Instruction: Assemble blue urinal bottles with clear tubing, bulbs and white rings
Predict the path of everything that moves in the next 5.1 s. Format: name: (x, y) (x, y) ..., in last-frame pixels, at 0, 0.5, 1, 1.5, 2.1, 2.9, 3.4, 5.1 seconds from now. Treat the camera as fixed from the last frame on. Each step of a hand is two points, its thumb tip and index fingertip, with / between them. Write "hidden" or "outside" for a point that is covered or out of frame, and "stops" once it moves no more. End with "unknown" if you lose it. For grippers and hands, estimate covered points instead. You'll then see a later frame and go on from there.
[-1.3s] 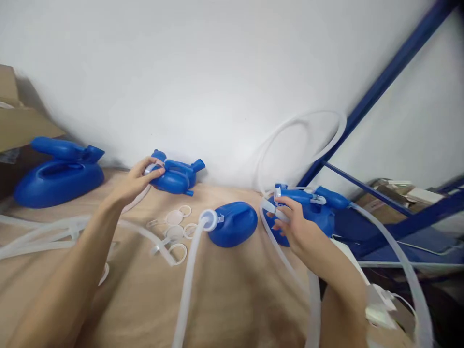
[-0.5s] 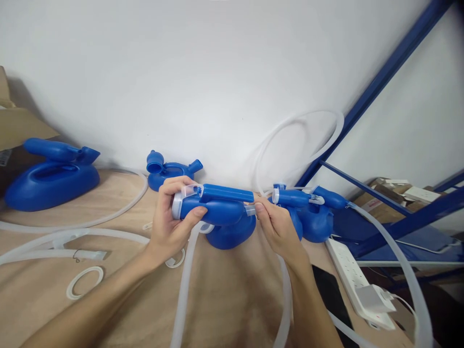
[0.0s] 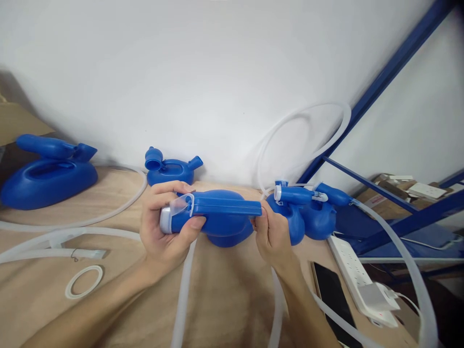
blue bulb with handle and white cap: (212, 214) (209, 213) (203, 196) (209, 202) (207, 208) (217, 194) (243, 187) (249, 195)
clear corrugated tube with connector: (278, 295) (285, 305) (295, 290) (286, 287) (284, 292) (294, 294) (292, 291) (281, 276)
blue urinal bottle: (231, 235) (231, 235) (231, 235) (231, 235) (231, 235) (231, 235) (231, 235) (241, 223)
left hand: (201, 214)/(182, 205) (204, 205)/(185, 192) (186, 183)/(179, 173) (199, 192)/(186, 177) (196, 203)/(189, 180) (207, 184)/(194, 171) (219, 166)/(218, 178) (231, 208)/(229, 209)
right hand: (258, 208)/(245, 217) (253, 210)/(238, 214) (248, 213)/(243, 193) (247, 212)/(244, 196) (244, 217)/(242, 202) (238, 214)/(235, 190) (244, 199)/(246, 210) (269, 196)/(266, 183)

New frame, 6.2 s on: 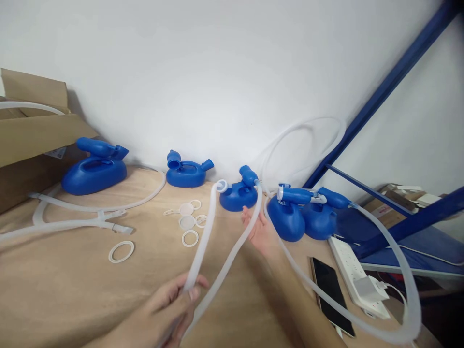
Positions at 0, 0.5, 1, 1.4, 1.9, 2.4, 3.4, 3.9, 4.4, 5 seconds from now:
clear corrugated tube with connector: (232, 256) (191, 275) (271, 283) (396, 273) (363, 253) (334, 247) (329, 211) (326, 193) (307, 171) (306, 218)
blue urinal bottle: (239, 196) (237, 194) (239, 186) (238, 187) (240, 190) (238, 193) (240, 191) stops
clear corrugated tube with round cap: (194, 271) (145, 277) (113, 269) (84, 279) (77, 327) (200, 268) (202, 250) (216, 232) stops
left hand: (200, 281)/(209, 286) (197, 185)/(211, 189) (191, 179)/(190, 179) (177, 199)/(175, 192) (164, 249)/(181, 222) (192, 290)/(214, 269) (198, 273)/(213, 255) unknown
right hand: (257, 208)/(245, 208) (193, 307)/(186, 263) (273, 239)/(261, 241) (357, 224)/(347, 221) (388, 182)/(390, 189) (364, 190)/(352, 196) unknown

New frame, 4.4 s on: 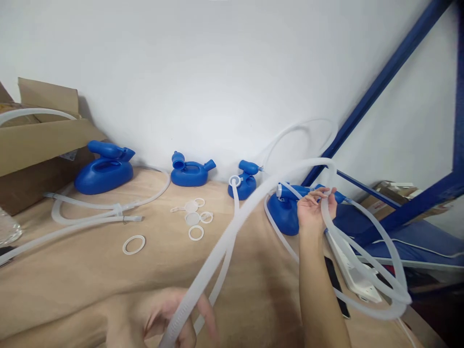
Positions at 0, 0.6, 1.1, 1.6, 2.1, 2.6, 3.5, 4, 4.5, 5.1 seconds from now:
clear corrugated tube with connector: (301, 164) (299, 200) (274, 163) (219, 201) (225, 224) (220, 224) (240, 228) (265, 199) stops
blue urinal bottle: (243, 187) (243, 185) (241, 179) (230, 192) (231, 190) (233, 192) (239, 194) stops
clear corrugated tube with round cap: (225, 266) (225, 266) (225, 266) (225, 266) (225, 266) (225, 266) (225, 266) (224, 256) (224, 252) (223, 248)
left hand: outside/(204, 333) (238, 158)/(239, 165) (219, 152)/(217, 155) (230, 166)/(214, 155) (222, 164)/(212, 156) (226, 168)/(216, 161) (215, 186)/(213, 183) (225, 194)/(238, 191) (228, 188)/(238, 191) (232, 195)/(232, 202)
right hand: (331, 195)/(337, 191) (244, 179)/(246, 172) (239, 183)/(232, 181) (232, 187)/(225, 181) (232, 185)/(224, 183) (235, 187)/(228, 184) (225, 200)/(231, 184) (229, 202)/(234, 186) (228, 203)/(235, 183) (229, 201)/(235, 182)

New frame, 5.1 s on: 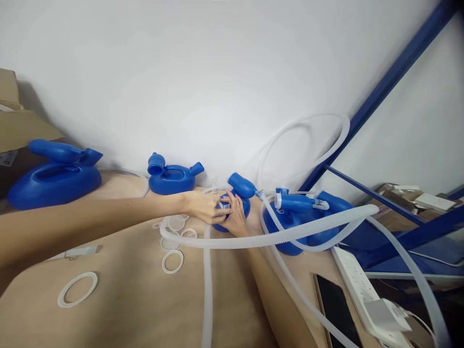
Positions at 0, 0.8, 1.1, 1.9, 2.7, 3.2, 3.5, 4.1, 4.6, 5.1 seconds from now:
clear corrugated tube with connector: (268, 239) (268, 239) (268, 239) (273, 224) (139, 329) (147, 316) (152, 300) (181, 283) (173, 274) (179, 272)
clear corrugated tube with round cap: (208, 280) (212, 287) (231, 294) (227, 278) stops
left hand: (219, 210)/(220, 218) (215, 215)/(220, 226) (200, 220)/(223, 206) (210, 197)/(208, 192) (192, 200)/(195, 192) (203, 207)/(204, 207) (217, 217)/(215, 197) (217, 217)/(217, 198) (219, 214)/(223, 200) (218, 215)/(221, 204)
right hand: (218, 214)/(225, 191) (219, 213)/(225, 188) (220, 213)/(216, 201) unknown

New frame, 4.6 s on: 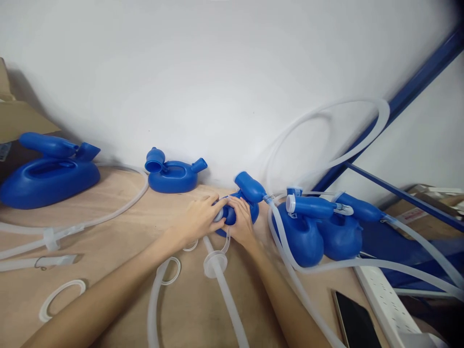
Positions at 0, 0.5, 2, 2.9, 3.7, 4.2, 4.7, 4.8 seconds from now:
clear corrugated tube with connector: (152, 314) (156, 316) (147, 324) (151, 321) (178, 332) outside (259, 342) (259, 342)
blue urinal bottle: (237, 213) (237, 213) (238, 212) (236, 212) (243, 206) (248, 208) (246, 205) (246, 205)
clear corrugated tube with round cap: (228, 297) (228, 297) (228, 297) (228, 297) (228, 297) (208, 347) outside outside
left hand: (222, 218)/(227, 201) (221, 218)/(224, 205) (224, 214)/(227, 209) (225, 214)/(224, 207) (229, 215)/(223, 197) (246, 220)/(240, 202) (200, 194)/(207, 187) (185, 197)/(193, 189)
right hand: (220, 217)/(225, 201) (221, 216)/(224, 205) (223, 217)/(223, 210) (221, 217)/(223, 207) (242, 224)/(241, 212) outside/(182, 311) (211, 269)/(203, 241) (225, 247)/(212, 224)

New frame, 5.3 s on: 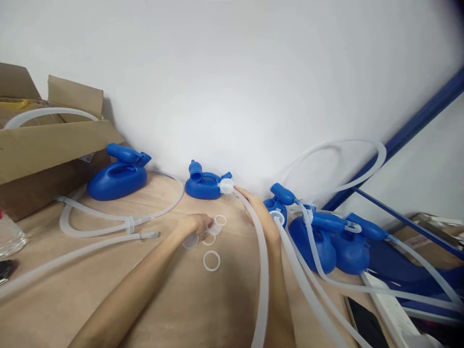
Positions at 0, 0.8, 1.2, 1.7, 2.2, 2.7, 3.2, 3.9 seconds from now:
clear corrugated tube with round cap: (264, 266) (275, 267) stops
blue urinal bottle with attached bulb: (204, 187) (204, 187) (204, 187) (207, 195) (216, 211) (218, 217) stops
small white ring: (208, 237) (208, 237) (208, 237) (208, 237) (214, 237) (200, 193) stops
translucent round lid with tab: (213, 228) (191, 217) (185, 217) (176, 216) stops
translucent round lid with tab: (190, 240) (190, 240) (191, 241) (174, 231) stops
left hand: (201, 243)/(209, 230) (194, 214)/(194, 205) (190, 243)/(194, 229) (173, 225)/(180, 217) (206, 243)/(214, 238) (197, 189)/(206, 187) (204, 189)/(204, 181) (208, 195)/(205, 184)
right hand: (243, 201)/(232, 190) (242, 209)/(255, 190) (207, 189)/(216, 172) (204, 194)/(213, 180) (211, 212)/(221, 193) (210, 207)/(223, 184) (208, 202)/(217, 197) (208, 205)/(222, 183)

